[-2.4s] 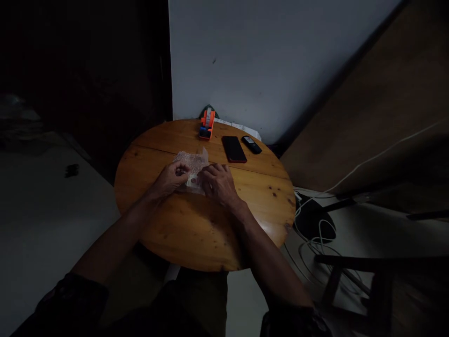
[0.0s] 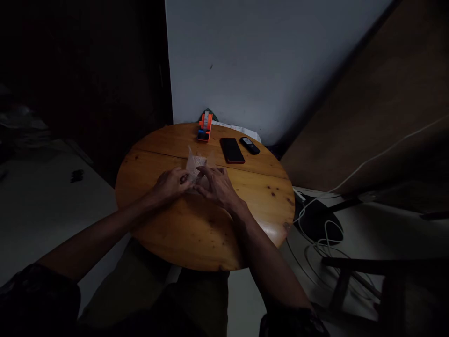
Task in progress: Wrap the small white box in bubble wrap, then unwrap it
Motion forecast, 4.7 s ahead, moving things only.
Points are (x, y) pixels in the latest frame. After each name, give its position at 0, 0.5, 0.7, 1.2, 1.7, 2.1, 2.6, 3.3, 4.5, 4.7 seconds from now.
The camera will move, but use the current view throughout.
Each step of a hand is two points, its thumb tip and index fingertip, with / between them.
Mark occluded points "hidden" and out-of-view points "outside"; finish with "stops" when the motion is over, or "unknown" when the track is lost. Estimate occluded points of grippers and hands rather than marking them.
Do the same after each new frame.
left hand: (189, 182)/(192, 180) (188, 184)/(199, 176) (188, 184)/(199, 177) (190, 183)/(200, 179) (192, 183)/(199, 181) (193, 182)/(200, 180) (193, 181)/(199, 166) (192, 182)/(200, 166) (198, 186)/(202, 160) (198, 186)/(202, 158)
right hand: (196, 186)/(196, 169) (215, 179)/(210, 169) (213, 181)/(210, 172) (210, 183)/(213, 170) (212, 182)/(217, 168) (199, 177)/(205, 160) (197, 183)/(198, 168) (199, 181)/(201, 169) (202, 179)/(203, 163) (211, 174)/(209, 159)

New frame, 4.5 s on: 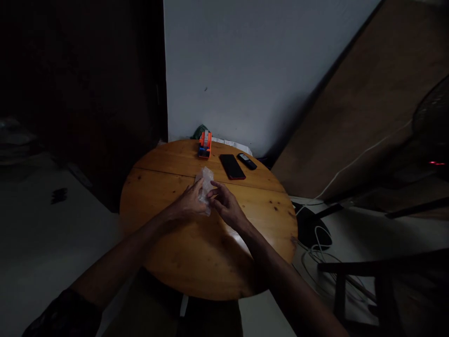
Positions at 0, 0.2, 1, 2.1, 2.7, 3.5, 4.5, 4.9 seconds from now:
small white box with red logo: (206, 204) (205, 204) (205, 204) (203, 204) (202, 214) (201, 210) (204, 211) (204, 208)
bubble wrap sheet: (205, 192) (204, 192) (203, 192) (203, 194) (200, 209) (202, 203) (204, 207) (204, 206)
left hand: (205, 206)/(206, 179) (204, 205)/(205, 177) (203, 205)/(210, 197) (200, 203)/(194, 188) (193, 212)/(203, 195) (200, 207)/(205, 192) (202, 207)/(204, 191) (201, 205)/(204, 188)
right hand: (210, 199)/(209, 182) (218, 194)/(215, 178) (210, 182)/(215, 175) (206, 187)/(208, 185) (204, 219)/(199, 209) (205, 197)/(204, 200) (207, 195)/(205, 201) (206, 191)/(209, 194)

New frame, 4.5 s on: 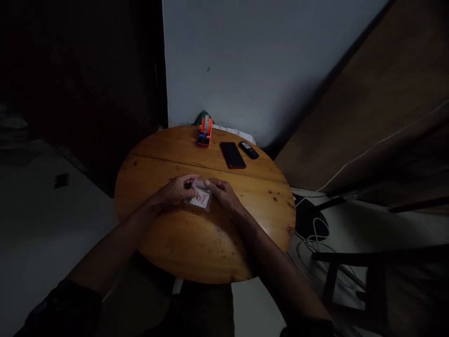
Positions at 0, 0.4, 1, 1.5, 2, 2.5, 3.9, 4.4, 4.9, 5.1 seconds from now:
small white box with red logo: (201, 198) (201, 196) (198, 191) (195, 190) (194, 190) (194, 189) (194, 188) (194, 188) (192, 189) (196, 188)
bubble wrap sheet: (201, 195) (201, 194) (198, 191) (195, 191) (194, 191) (194, 190) (194, 189) (194, 189) (192, 189) (196, 189)
left hand: (198, 194)/(202, 178) (197, 193)/(202, 176) (197, 187)/(199, 177) (197, 185)/(199, 182) (197, 183)/(200, 183) (196, 185)/(196, 172) (195, 182)/(194, 171) stops
right hand: (204, 182)/(202, 189) (203, 178)/(206, 182) (203, 185)/(198, 184) (200, 189)/(196, 188) (200, 193)/(195, 192) (199, 192)/(196, 189) (202, 192)/(197, 191) (199, 189)/(195, 187) (199, 194)/(193, 193) (207, 188)/(200, 188)

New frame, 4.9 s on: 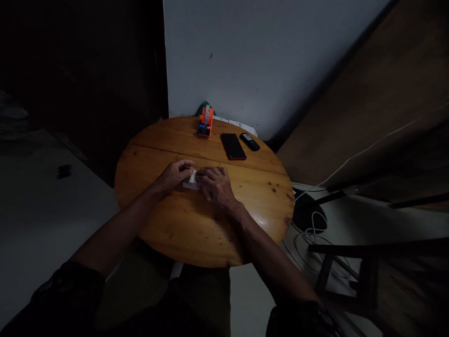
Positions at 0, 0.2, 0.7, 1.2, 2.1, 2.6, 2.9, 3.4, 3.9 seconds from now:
small white box with red logo: (193, 179) (197, 179) (198, 179) (197, 179) (196, 197) (197, 203) (196, 202) (198, 192) (199, 185)
bubble wrap sheet: (192, 180) (196, 179) (197, 180) (196, 180) (198, 184) (197, 189) (202, 183) (202, 181) (198, 175)
left hand: (195, 171)/(195, 165) (195, 171)/(195, 165) (188, 166)/(188, 163) (193, 172)/(194, 163) (196, 175)/(193, 177) (201, 169)/(198, 175) (193, 160)/(191, 166) (194, 175)/(189, 171) (177, 163)/(173, 150)
right hand: (199, 183)/(194, 183) (207, 177)/(201, 177) (216, 169)/(212, 167) (200, 179)/(198, 178) (226, 160)/(225, 164) (195, 181)/(203, 178) (216, 167)/(218, 173) (219, 164)/(222, 170) (226, 166)/(228, 160)

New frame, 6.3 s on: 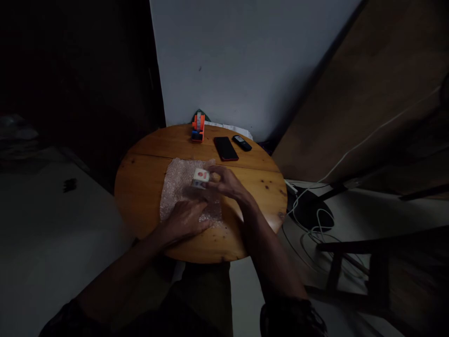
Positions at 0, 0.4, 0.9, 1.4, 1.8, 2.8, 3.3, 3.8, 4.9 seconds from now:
small white box with red logo: hidden (248, 186) (248, 186) (248, 186) (248, 186) (242, 181) (238, 177) (195, 185) (192, 183)
bubble wrap sheet: (189, 193) (190, 192) (189, 189) (191, 185) stops
left hand: (209, 220)/(207, 209) (208, 222)/(209, 205) (195, 214)/(198, 211) (185, 196)/(185, 194) (195, 198)/(197, 181) (194, 202)/(197, 180) (195, 202)/(195, 173) (187, 182)/(188, 164) (188, 184)/(193, 171)

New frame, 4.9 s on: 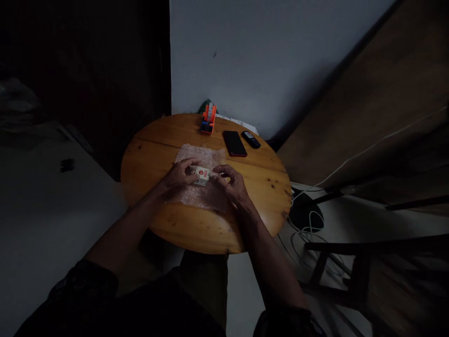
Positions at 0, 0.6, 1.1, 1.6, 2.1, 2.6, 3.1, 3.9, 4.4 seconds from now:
bubble wrap sheet: (199, 177) (199, 176) (201, 168) (201, 168) (202, 169) (201, 169) (202, 169) (198, 165) (195, 166)
left hand: (197, 176)/(201, 163) (201, 181)/(207, 167) (198, 163)/(202, 161) (201, 172)/(195, 173) (199, 173)/(194, 175) (199, 174)/(201, 169) (202, 172)/(202, 168) (202, 170)/(202, 166) (186, 168)/(187, 161)
right hand: (214, 176)/(213, 173) (207, 210)/(204, 207) (215, 186)/(212, 188) (214, 170)/(213, 174) (209, 170)/(215, 174) (209, 171)/(215, 176) (209, 172)/(214, 175) (203, 183)/(200, 176) (203, 181)/(198, 174)

